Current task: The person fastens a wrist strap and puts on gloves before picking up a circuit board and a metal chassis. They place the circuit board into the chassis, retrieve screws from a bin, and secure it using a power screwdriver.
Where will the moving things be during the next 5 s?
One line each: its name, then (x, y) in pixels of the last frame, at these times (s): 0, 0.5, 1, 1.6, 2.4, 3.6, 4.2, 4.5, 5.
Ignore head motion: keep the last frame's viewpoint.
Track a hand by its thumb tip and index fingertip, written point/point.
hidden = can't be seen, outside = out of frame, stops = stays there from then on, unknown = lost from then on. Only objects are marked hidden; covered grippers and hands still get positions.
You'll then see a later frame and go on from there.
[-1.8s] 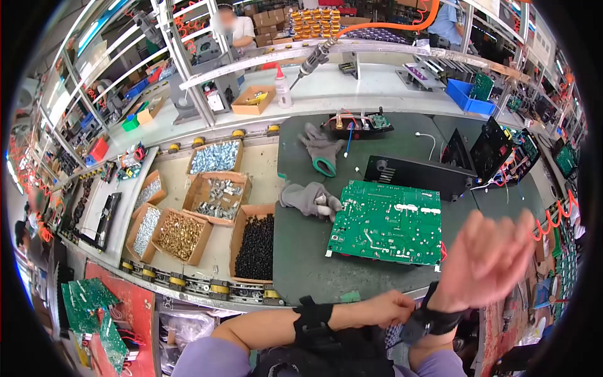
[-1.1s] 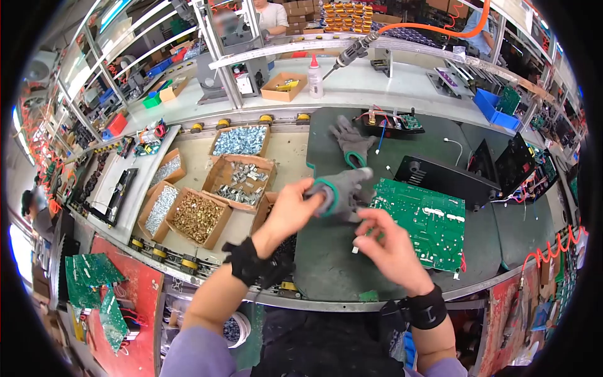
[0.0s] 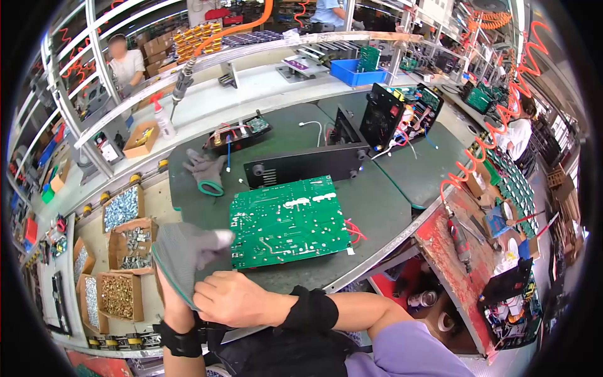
dark green conveyor pallet: (410, 151) (407, 143) (418, 134) (435, 123) stops
left hand: (217, 249)/(220, 238) (124, 217)/(144, 201) (161, 177)/(189, 166) (170, 169)/(192, 134) (190, 187)/(210, 150) (125, 186)/(203, 170) (114, 200)/(185, 178) (114, 194)/(186, 176) (104, 197)/(160, 160)
right hand: (204, 310)/(208, 299) (390, 193)/(394, 181) (409, 183)/(406, 168) (224, 251)/(212, 223) (181, 280)/(172, 275) (244, 153)/(242, 154) (264, 154)/(258, 142) (212, 181)/(209, 178) (211, 180)/(211, 183)

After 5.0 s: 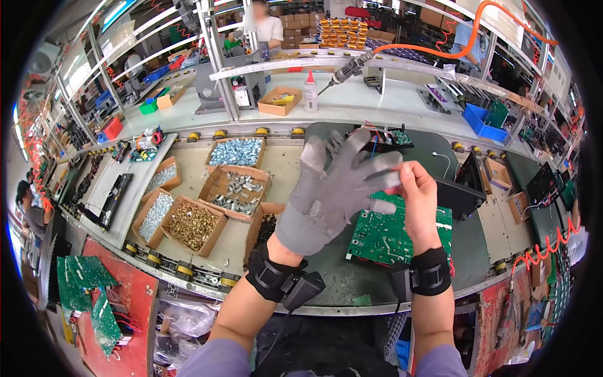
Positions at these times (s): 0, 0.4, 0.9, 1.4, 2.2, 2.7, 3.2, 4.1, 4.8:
left hand: (305, 136)/(373, 135) (342, 152)/(378, 147) (356, 174)/(352, 147) (382, 194)/(376, 168) (301, 139)/(356, 116) (285, 136)/(348, 108) (332, 135)/(331, 106) (349, 128)/(349, 113) (345, 159)/(341, 132)
right hand: (390, 171)/(385, 173) (393, 162)/(396, 149) (340, 223)/(340, 200) (327, 228)/(326, 217) (384, 165)/(377, 172) (382, 172)/(377, 179) (328, 224)/(328, 203) (341, 209)/(342, 200) (337, 205)/(335, 183)

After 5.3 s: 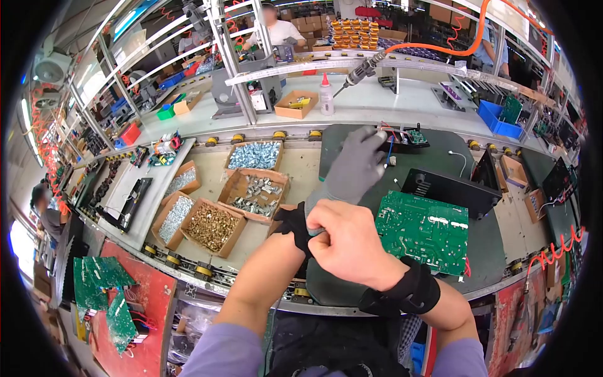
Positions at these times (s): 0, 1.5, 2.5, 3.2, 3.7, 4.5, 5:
left hand: (376, 156)/(380, 133) (361, 171)/(357, 156) (381, 174)/(376, 166) (439, 199)/(425, 196) (442, 195)/(432, 191) (386, 134)/(384, 123) (430, 185)/(418, 160)
right hand: (321, 232)/(320, 224) (390, 160)/(390, 165) (387, 171)/(375, 179) (415, 121)/(389, 136) (448, 100)/(401, 110) (414, 123)/(388, 134) (405, 150)/(409, 130)

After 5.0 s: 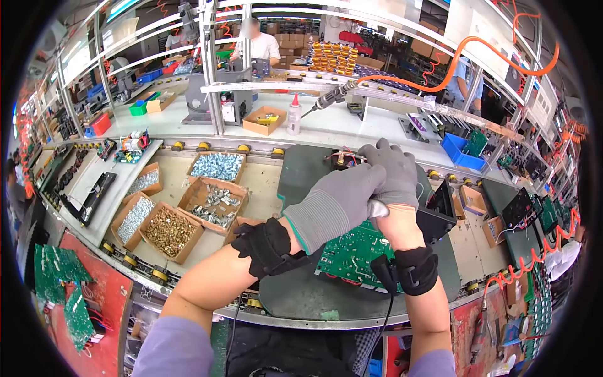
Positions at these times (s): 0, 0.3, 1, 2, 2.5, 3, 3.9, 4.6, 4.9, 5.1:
left hand: (382, 209)/(372, 186) (367, 199)/(372, 189) (355, 156)/(351, 136) (388, 230)/(378, 216) (402, 255)/(390, 241) (398, 256)/(388, 243) (380, 197)/(388, 190) (415, 202)/(408, 215) (403, 211)/(394, 232) (326, 156)/(340, 172)
right hand: (361, 176)/(367, 158) (351, 168)/(358, 142) (362, 160)/(363, 137) (429, 133)/(409, 113) (431, 111)/(385, 95) (435, 106)/(390, 99) (368, 145)/(381, 123) (463, 146)/(432, 123) (479, 166)/(452, 128) (380, 242)/(384, 213)

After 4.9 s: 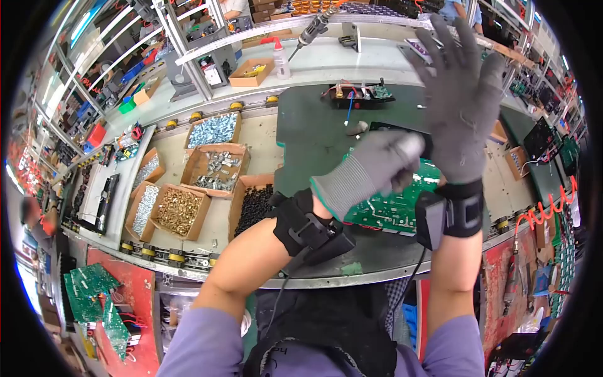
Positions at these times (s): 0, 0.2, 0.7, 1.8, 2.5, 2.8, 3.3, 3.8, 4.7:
green circuit board: (391, 203) (391, 203) (391, 203) (391, 203) (391, 203) (391, 203) (387, 184) (364, 189) (376, 186)
left hand: (415, 134)/(408, 163) (303, 83)/(326, 99) (293, 87)/(297, 94) (296, 128)/(306, 126) (417, 283)/(404, 265) (392, 249)/(389, 230) (326, 191)/(326, 187) (314, 208)/(312, 190) (272, 198)/(271, 186)
right hand: (503, 67)/(456, 26) (390, 178)/(391, 140) (293, 243)/(296, 231) (449, 175)/(429, 165) (453, 150)/(454, 146) (484, 179)/(475, 171) (441, 213)/(435, 195) (433, 213)/(427, 197) (440, 205)/(439, 189)

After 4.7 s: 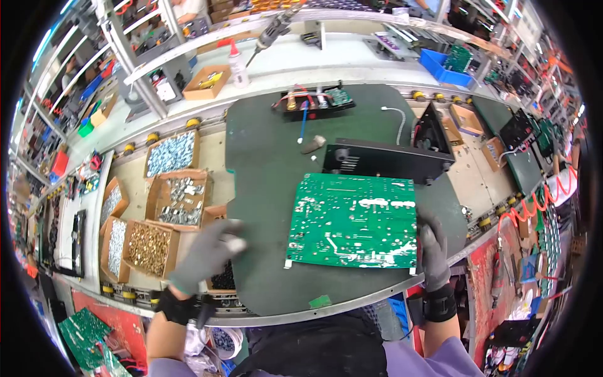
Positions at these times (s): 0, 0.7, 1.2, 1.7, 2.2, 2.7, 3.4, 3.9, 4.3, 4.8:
green circuit board: (354, 221) (332, 252) (273, 183) (371, 175) (364, 179) (350, 182) stops
black metal chassis: (391, 161) (394, 168) (406, 226) (431, 216) stops
red and grey power screwdriver: (498, 271) (498, 271) (498, 271) (498, 271) (498, 271) (461, 282) (345, 291) (335, 288) (311, 281) (302, 272)
dark green conveyor pallet: (334, 198) (334, 198) (334, 198) (334, 198) (334, 198) (341, 192) (346, 188) stops
left hand: (241, 243)/(238, 226) (279, 259)/(287, 239) (203, 208)/(222, 190) (312, 183)/(323, 183) (305, 193)/(292, 211) (256, 244)/(241, 237) (242, 269)/(236, 252) (232, 227)/(236, 219) (233, 227)/(245, 228) (245, 225)/(261, 231)
right hand: (424, 230)/(421, 209) (416, 165)/(410, 149) (423, 237)/(412, 220) (469, 249)/(476, 229) (501, 270)/(510, 259) (494, 280)/(493, 270) (367, 304)/(369, 289) (348, 317)/(349, 279) (318, 307)/(324, 268) (305, 298)/(316, 258)

